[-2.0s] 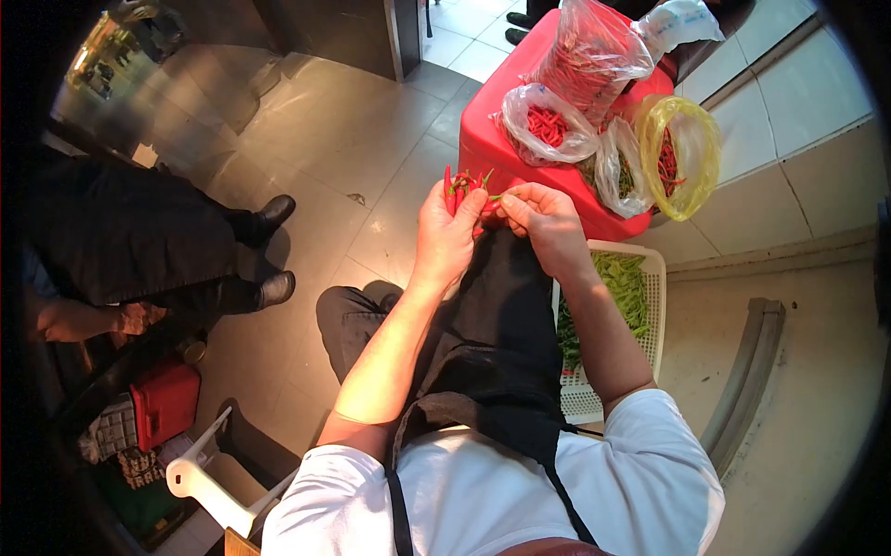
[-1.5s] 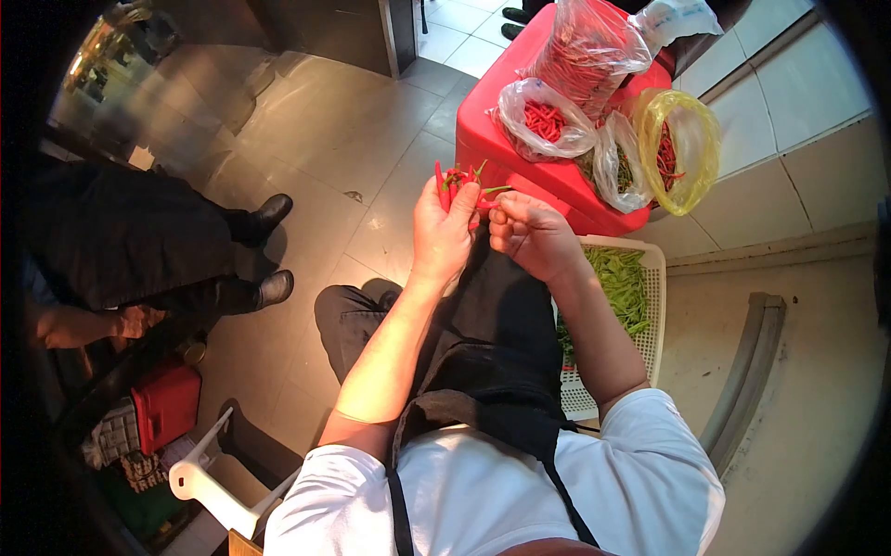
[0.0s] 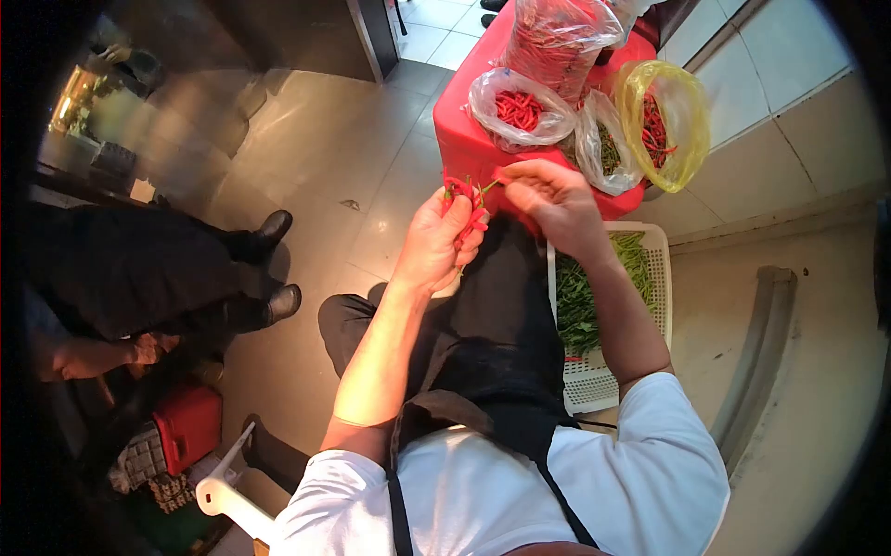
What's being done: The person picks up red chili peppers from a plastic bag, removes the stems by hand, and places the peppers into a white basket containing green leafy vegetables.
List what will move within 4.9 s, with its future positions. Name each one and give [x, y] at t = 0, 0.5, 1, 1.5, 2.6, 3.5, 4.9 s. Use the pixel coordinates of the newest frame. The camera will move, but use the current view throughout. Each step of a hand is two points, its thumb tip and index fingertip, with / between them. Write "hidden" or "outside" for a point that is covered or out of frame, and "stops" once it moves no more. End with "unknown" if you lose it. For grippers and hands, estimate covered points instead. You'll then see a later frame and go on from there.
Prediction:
bunch of red chili peppers: [465, 203] [467, 212] [472, 209] [471, 201] [459, 214] [335, 253] [375, 188]
left hand: [461, 194]/[472, 198] [468, 202]/[477, 206] [488, 203]/[486, 198] [479, 196]/[482, 200] [452, 191]/[467, 204] [338, 247]/[349, 251] [363, 173]/[383, 176]
right hand: [513, 186]/[504, 175] [513, 182]/[504, 185] [499, 215]/[495, 219] [505, 206]/[499, 206] [486, 215]/[487, 204] [363, 223]/[361, 213] [513, 96]/[521, 92]

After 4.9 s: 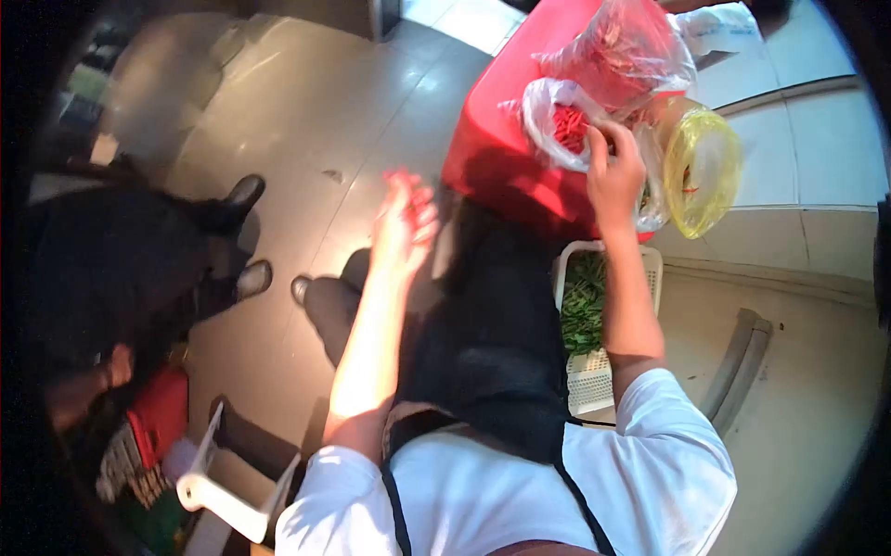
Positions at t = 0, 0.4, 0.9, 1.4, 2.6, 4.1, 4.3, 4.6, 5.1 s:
bunch of red chili peppers: [405, 197] [470, 216] [464, 257] [467, 280] [558, 257] [530, 225] [530, 228] [535, 239] [532, 246]
left hand: [393, 179]/[415, 182] [459, 205]/[484, 209] [452, 241]/[474, 233] [481, 272]/[486, 271] [567, 245]/[573, 237] [538, 208]/[544, 199] [540, 217]/[544, 209] [541, 216]/[553, 219] [547, 230]/[553, 232]
right hand: [593, 131]/[602, 128] [492, 250]/[496, 227] [513, 256]/[523, 260] [498, 272]/[497, 265] [650, 219]/[649, 212] [561, 242]/[568, 239] [566, 246]/[576, 236] [559, 241]/[558, 212] [563, 239]/[561, 230]

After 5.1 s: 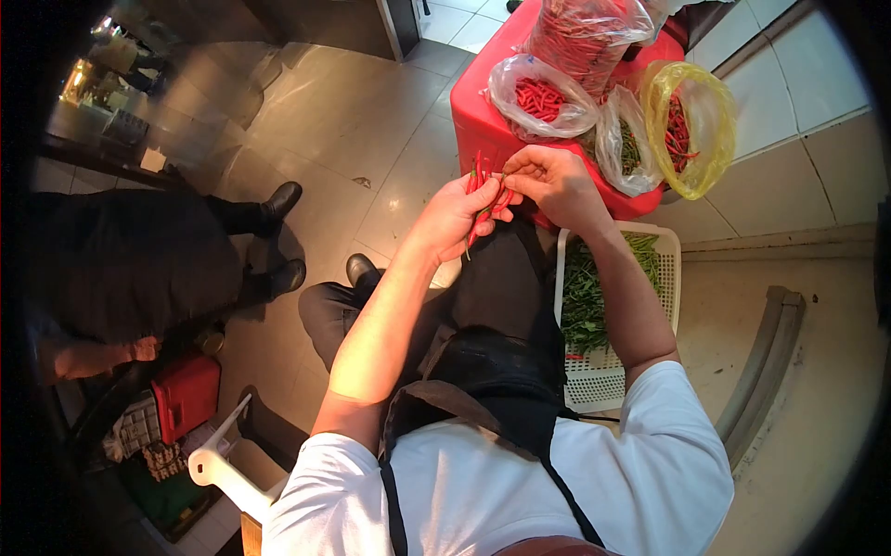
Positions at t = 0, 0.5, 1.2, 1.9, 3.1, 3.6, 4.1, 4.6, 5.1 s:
bunch of red chili peppers: [484, 193] [481, 183] [481, 184] [470, 183] [502, 194] [512, 176] [487, 176] [476, 175] [482, 187]
left hand: [493, 175]/[507, 182] [503, 188]/[500, 184] [501, 188]/[498, 179] [492, 176]/[499, 170] [522, 208]/[517, 194] [530, 178]/[533, 172] [498, 162]/[508, 161] [480, 158]/[499, 149] [491, 170]/[503, 161]
right hand: [510, 182]/[509, 175] [507, 179]/[507, 165] [525, 167]/[525, 154] [515, 194]/[516, 177] [540, 196]/[536, 184] [600, 158]/[599, 146] [572, 125]/[571, 120] [509, 173]/[513, 151] [508, 172]/[505, 169]

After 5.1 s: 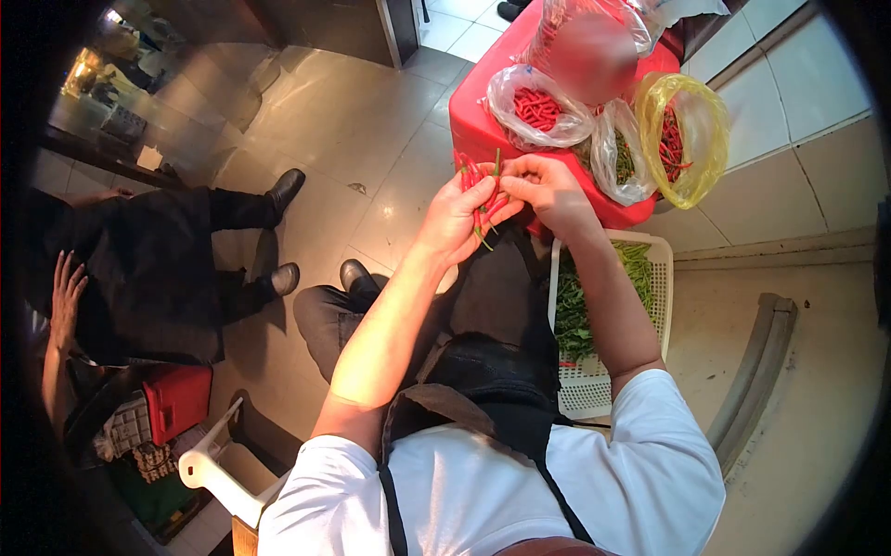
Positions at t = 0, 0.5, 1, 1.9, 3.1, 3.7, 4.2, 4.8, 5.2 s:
bunch of red chili peppers: [480, 193] [490, 187] [490, 189] [507, 186] [471, 162] [453, 158] [471, 150] [499, 174] [471, 175]
left hand: [490, 177]/[501, 168] [508, 188]/[508, 180] [507, 193]/[505, 182] [519, 178]/[524, 181] [468, 142]/[486, 140] [455, 138]/[471, 130] [471, 133]/[485, 132] [495, 144]/[518, 139] [469, 150]/[497, 149]
right hand: [506, 179]/[503, 176] [522, 175]/[525, 159] [526, 182]/[533, 161] [629, 150]/[637, 140] [543, 104]/[548, 91] [489, 165]/[493, 158] [527, 167]/[529, 160] [515, 168]/[522, 153] [555, 106]/[561, 92]

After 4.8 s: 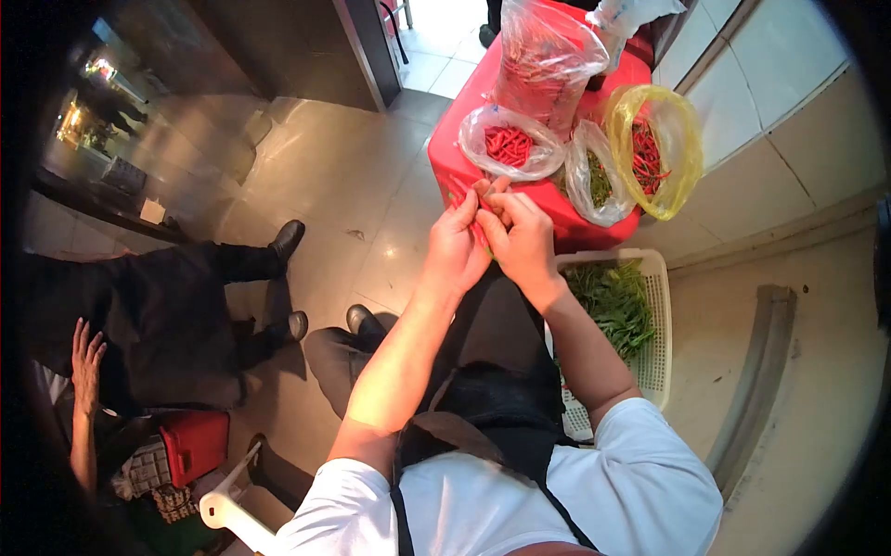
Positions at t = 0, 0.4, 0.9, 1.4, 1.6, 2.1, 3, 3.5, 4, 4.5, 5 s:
bunch of red chili peppers: [471, 218] [445, 223] [437, 234] [427, 218] [446, 229] [447, 236] [446, 230] [460, 231] [463, 238] [462, 232] [471, 250]
left hand: [464, 190]/[485, 183] [440, 200]/[466, 195] [441, 205]/[473, 202] [430, 196]/[461, 188] [456, 213]/[486, 213] [456, 223]/[487, 226] [463, 222]/[472, 225] [479, 235]/[483, 224] [481, 247]/[486, 226] [484, 231]/[488, 225] [482, 235]/[498, 225]
right hand: [484, 212]/[489, 197] [519, 144]/[523, 129] [482, 176]/[484, 169] [504, 203]/[503, 194] [484, 213]/[488, 213] [472, 209]/[468, 198] [471, 216]/[468, 218] [480, 226]/[477, 228] [480, 232]/[479, 236] [601, 177]/[608, 164] [496, 249]/[489, 244]

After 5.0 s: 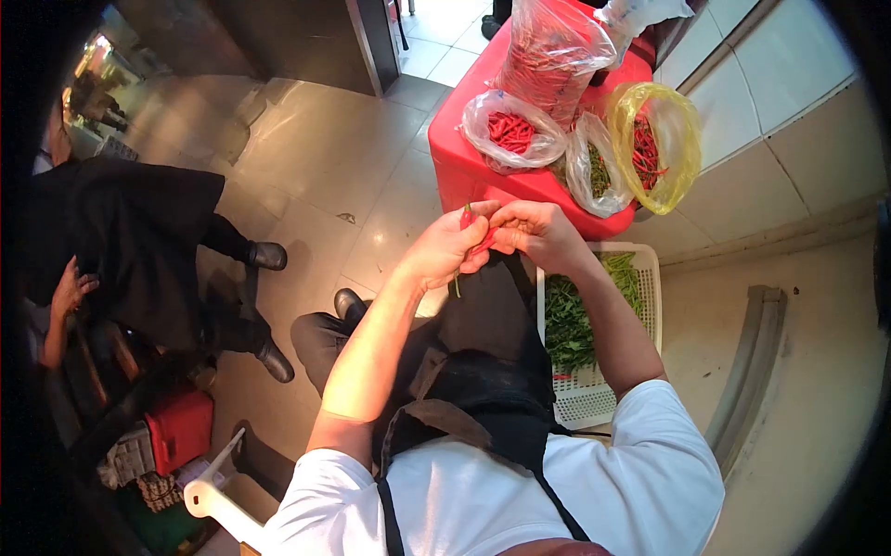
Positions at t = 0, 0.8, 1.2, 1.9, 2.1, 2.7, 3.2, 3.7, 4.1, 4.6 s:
bunch of red chili peppers: [473, 231] [447, 287] [447, 286] [460, 285] [446, 276] [448, 252] [438, 235] [446, 231] [450, 234] [477, 219]
left hand: [486, 216]/[500, 207] [434, 258]/[451, 251] [443, 264]/[442, 278] [464, 272]/[464, 285] [458, 265]/[461, 295] [461, 251]/[464, 267] [458, 238]/[458, 242] [463, 236]/[465, 242] [466, 245]/[454, 245] [494, 229]/[494, 231]
right hand: [499, 231]/[492, 225] [458, 271]/[460, 257] [464, 255]/[467, 251] [475, 286]/[474, 280] [465, 274]/[462, 256] [461, 251]/[458, 246] [465, 226]/[469, 195] [477, 230]/[481, 191] [481, 235]/[480, 199] [541, 218]/[548, 192]

